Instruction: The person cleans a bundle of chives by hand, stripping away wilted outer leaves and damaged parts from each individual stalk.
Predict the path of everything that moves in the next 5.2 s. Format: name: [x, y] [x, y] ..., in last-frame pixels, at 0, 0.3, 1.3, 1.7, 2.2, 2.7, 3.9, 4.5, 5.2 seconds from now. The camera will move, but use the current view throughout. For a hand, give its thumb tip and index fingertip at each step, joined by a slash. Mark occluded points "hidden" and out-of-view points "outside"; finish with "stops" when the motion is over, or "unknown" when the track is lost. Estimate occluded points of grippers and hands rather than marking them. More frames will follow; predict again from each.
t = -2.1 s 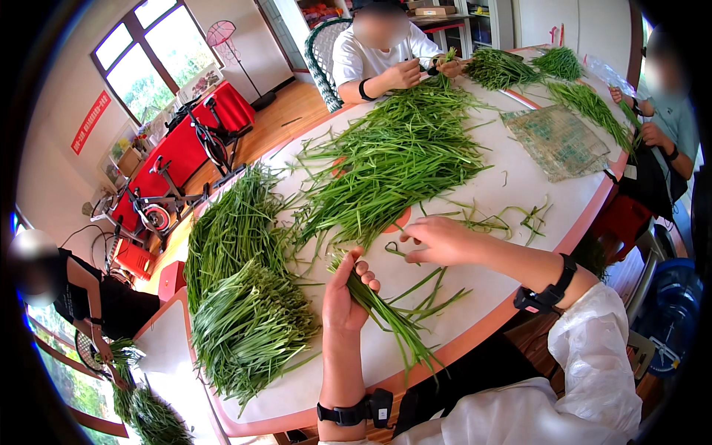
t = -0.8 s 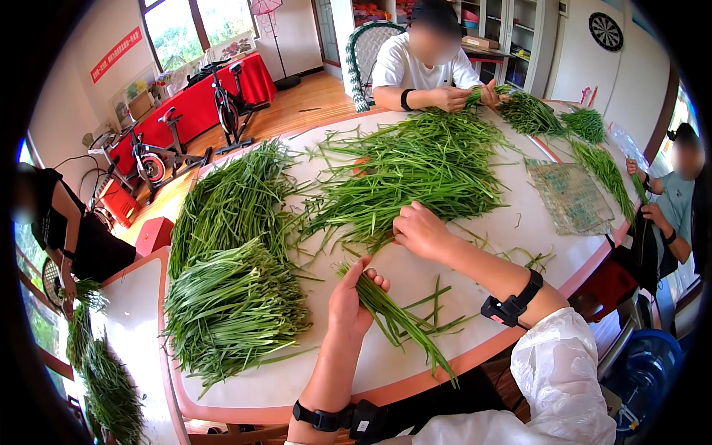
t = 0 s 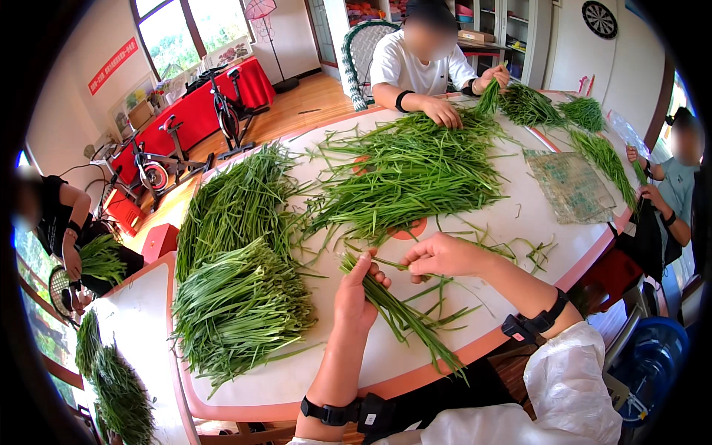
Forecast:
bundle of green chives: [394, 308] [398, 305] [404, 308] [407, 311] stops
single chive stalk: [397, 266] [436, 259] hidden hidden hidden hidden hidden hidden hidden
single chive stalk: hidden hidden hidden hidden hidden hidden [387, 222] [467, 162] [435, 288]
left hand: [367, 254]/[375, 251] [362, 251]/[369, 245] [369, 253]/[381, 246] [384, 257]/[397, 249] [396, 266]/[410, 270] [392, 262]/[404, 261] [395, 266]/[408, 265] [394, 263]/[404, 261] [393, 263]/[400, 266]
right hand: [416, 268]/[407, 266] [497, 262]/[486, 258] [519, 243]/[517, 239] [522, 239]/[522, 237] [363, 252]/[370, 270] [407, 220]/[408, 214] [368, 208]/[368, 204] [474, 99]/[463, 103] [410, 264]/[406, 269]

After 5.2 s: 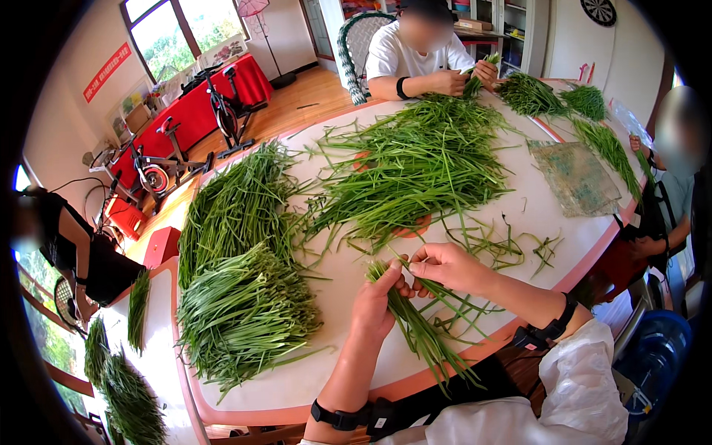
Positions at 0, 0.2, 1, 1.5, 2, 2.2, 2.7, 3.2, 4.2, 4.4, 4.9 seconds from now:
single chive stalk: [438, 289] [430, 294] [427, 301] [421, 298] [422, 293] [426, 289] [429, 291] hidden hidden hidden hidden
single chive stalk: hidden hidden hidden hidden hidden hidden hidden [434, 188] [416, 273] [432, 271] hidden
left hand: [396, 265]/[403, 267] [396, 264]/[404, 266] [399, 268]/[407, 267] [395, 264]/[405, 264] [392, 263]/[403, 262] [386, 263]/[398, 260] [381, 264]/[391, 264] [392, 264]/[401, 261] [384, 262]/[394, 256] [378, 258]/[386, 253] [378, 262]/[384, 255]
right hand: [412, 266]/[409, 270] [417, 266]/[418, 265] [422, 255]/[430, 267] [447, 275]/[460, 230] [499, 181]/[513, 202] [439, 260]/[438, 249] [510, 291]/[505, 291] [443, 179]/[452, 184] [426, 281]/[435, 284] [463, 278]/[468, 283] [415, 249]/[413, 242]

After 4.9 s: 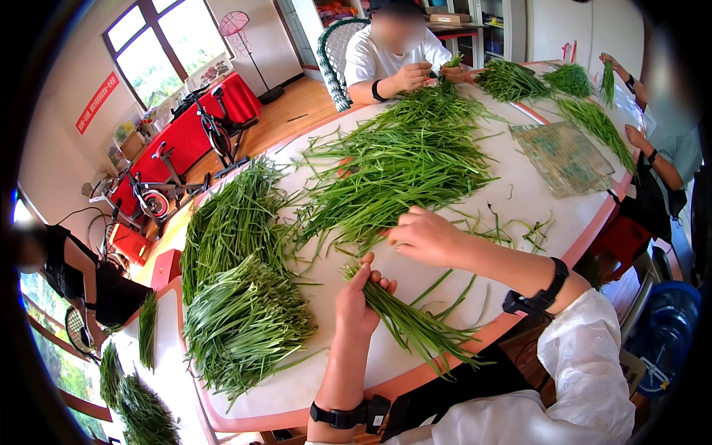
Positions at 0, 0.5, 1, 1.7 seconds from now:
single chive stalk: [383, 234] [381, 239] [392, 270] hidden
right hand: [401, 249]/[399, 241] [393, 244]/[395, 240] [416, 274]/[416, 274] [370, 220]/[372, 214]

